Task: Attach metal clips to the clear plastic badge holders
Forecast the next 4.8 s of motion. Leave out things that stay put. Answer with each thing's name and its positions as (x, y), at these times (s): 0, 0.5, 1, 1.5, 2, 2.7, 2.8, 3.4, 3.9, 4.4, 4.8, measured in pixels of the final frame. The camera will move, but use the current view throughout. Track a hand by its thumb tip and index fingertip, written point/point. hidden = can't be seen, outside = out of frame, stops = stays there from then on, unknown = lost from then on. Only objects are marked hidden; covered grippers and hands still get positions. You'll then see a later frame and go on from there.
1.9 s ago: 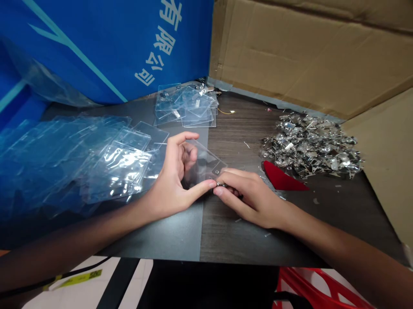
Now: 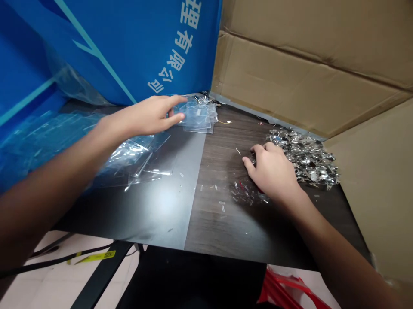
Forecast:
clear plastic badge holder: hidden (152, 142) (146, 144) (162, 148) (197, 140) (197, 168) (197, 167) (195, 173) (190, 168) (186, 167) (184, 169)
metal badge clip: hidden (256, 159) (259, 155) (256, 158) (247, 165) (231, 179) (230, 178) (227, 183) (211, 168) (207, 177) (210, 178)
left hand: (185, 117)/(187, 104) (159, 144)/(162, 132) (154, 140)/(158, 120) (167, 142)/(167, 144) (190, 144)/(183, 146) (206, 171)/(198, 146) (207, 177)/(200, 148) (206, 179)/(204, 154) (196, 173)/(208, 139) (199, 159)/(203, 149) (201, 161)/(198, 143)
right hand: (246, 158)/(250, 155) (253, 157)/(250, 160) (251, 154)/(250, 154) (249, 152)/(245, 151) (224, 159)/(216, 161) (212, 174)/(211, 179) (211, 175)/(210, 181) (205, 183)/(203, 185) (215, 171)/(206, 161) (210, 175)/(205, 168) (211, 180)/(194, 177)

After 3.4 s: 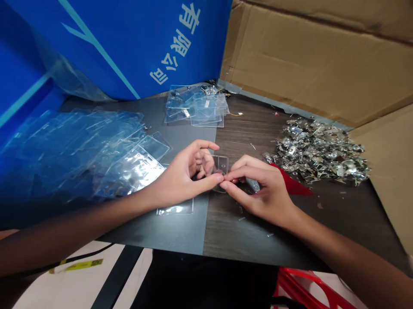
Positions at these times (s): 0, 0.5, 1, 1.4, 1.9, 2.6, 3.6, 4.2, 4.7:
clear plastic badge holder: (212, 173) (205, 168) (201, 166) (199, 169) (206, 172) (212, 173) (213, 168) (212, 163) (215, 164)
metal badge clip: (250, 184) (229, 166) (223, 176) (226, 177) (232, 180) (234, 180) (229, 181) (229, 182) (236, 180)
left hand: (224, 179)/(219, 151) (212, 173)/(224, 134) (216, 157)/(218, 145) (217, 160)/(211, 139) (207, 171)/(214, 150) (218, 177)/(215, 150) (223, 179)/(214, 138) stops
right hand: (224, 184)/(222, 186) (233, 170)/(223, 159) (226, 174)/(220, 166) (226, 179)/(208, 177) (220, 181)/(222, 187) (215, 186)/(222, 188) (222, 187)/(216, 189) (217, 191)/(216, 186) (226, 183)/(227, 190)

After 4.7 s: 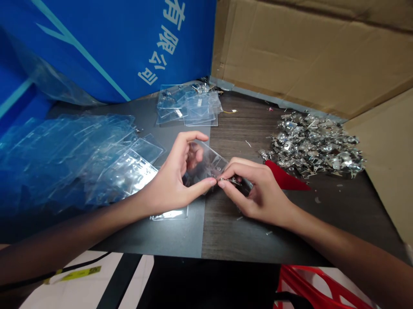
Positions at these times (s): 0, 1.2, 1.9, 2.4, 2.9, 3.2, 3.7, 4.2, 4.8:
clear plastic badge holder: (206, 167) (192, 101) (192, 101) (192, 101) (192, 101) hidden hidden hidden hidden
metal badge clip: (231, 180) (202, 88) (202, 88) (202, 88) (202, 88) hidden hidden hidden hidden
clear plastic badge holder: (170, 202) (170, 202) (166, 199) (170, 190) (196, 168) (193, 164) (205, 178) (201, 176) (203, 183)
metal badge clip: hidden (261, 153) (262, 151) (259, 146) (252, 158) (246, 168) (243, 177) (240, 180) (251, 182)
left hand: (216, 181)/(207, 141) (176, 111)/(178, 115) (165, 203)/(174, 177) (169, 194)/(191, 173) (194, 168)/(188, 168) (203, 174)/(183, 169) (212, 191)/(210, 175) (213, 187)/(206, 146) (215, 192)/(207, 184)
right hand: (221, 184)/(222, 191) (248, 151)/(244, 147) (256, 153)/(253, 151) (252, 147)/(246, 143) (261, 139)/(245, 135) (224, 168)/(218, 163) (217, 180)/(218, 185) (213, 183)/(215, 188) (226, 174)/(227, 180)

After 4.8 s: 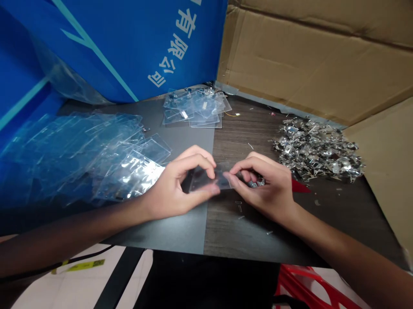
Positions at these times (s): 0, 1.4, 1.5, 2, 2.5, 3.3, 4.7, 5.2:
clear plastic badge holder: (210, 179) (196, 176) (194, 176) (196, 180) (206, 177) (208, 177) (208, 172) (207, 170)
metal badge clip: (254, 181) (233, 172) (233, 174) (231, 177) (230, 179) (230, 185) (225, 186) (224, 183)
left hand: (220, 190)/(213, 182) (211, 177)/(209, 150) (210, 177)/(210, 151) (210, 179)/(213, 156) (211, 180)/(211, 153) (216, 181)/(210, 158) (218, 185)/(208, 152) (218, 186)/(207, 151)
right hand: (230, 173)/(232, 179) (228, 173)/(222, 171) (229, 176)/(217, 172) (229, 177)/(213, 171) (226, 177)/(220, 180) (214, 189)/(215, 189) (217, 194)/(216, 196) (220, 183)/(217, 193)

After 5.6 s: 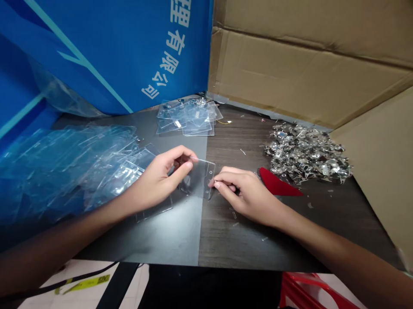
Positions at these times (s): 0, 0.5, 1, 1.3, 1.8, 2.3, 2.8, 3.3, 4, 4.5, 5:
clear plastic badge holder: (197, 177) (184, 125) (194, 111) (195, 115) (195, 115) (195, 115) hidden hidden hidden hidden hidden
metal badge clip: (216, 183) (193, 116) (202, 102) hidden hidden hidden hidden hidden hidden hidden hidden
clear plastic badge holder: hidden (154, 197) (154, 197) (154, 197) (154, 197) (156, 197) (165, 195) (164, 190) (165, 180) (196, 187) (186, 200)
metal badge clip: hidden hidden hidden hidden hidden (263, 151) (246, 156) (246, 156) (217, 173) (226, 178) (223, 196)
left hand: (196, 162)/(196, 164) (176, 127)/(170, 115) (188, 113)/(189, 105) (189, 126)/(193, 122) (153, 188)/(168, 163) (158, 187)/(173, 171) (173, 198)/(186, 176) (169, 192)/(182, 175) (171, 180)/(165, 179) (201, 175)/(199, 183) (198, 182)/(198, 177)
right hand: (216, 183)/(209, 192) (223, 173)/(217, 165) (225, 171)/(217, 168) (226, 170)/(219, 170) (266, 152)/(269, 152) (272, 153)/(267, 152) (271, 148)/(261, 137) (267, 149)/(249, 133) (231, 165)/(226, 161) (225, 172)/(221, 178) (200, 201)/(214, 207)

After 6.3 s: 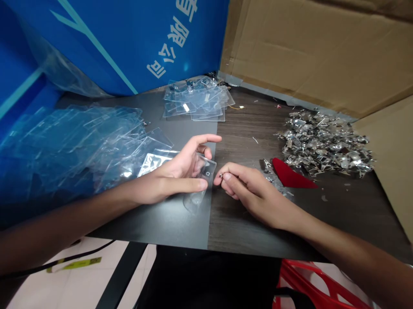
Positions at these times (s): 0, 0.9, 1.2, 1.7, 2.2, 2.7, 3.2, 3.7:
clear plastic badge holder: (199, 183) (198, 176) (205, 176) (204, 174) (207, 178) (205, 172) stops
metal badge clip: (224, 177) (219, 184) (221, 181) (229, 183) (229, 186) (229, 186) (229, 185) (222, 177)
left hand: (207, 186)/(221, 140) (210, 174)/(216, 146) (211, 175)/(213, 150) (212, 175)/(207, 151) (216, 180)/(209, 159) (215, 187)/(209, 154) (217, 186)/(206, 156) (210, 170)/(207, 155)
right hand: (221, 176)/(217, 189) (217, 185)/(220, 195) (218, 181)/(221, 192) (219, 183)/(222, 193) (211, 188)/(226, 200) (218, 198)/(216, 197) (218, 190)/(213, 195) (222, 182)/(215, 189)

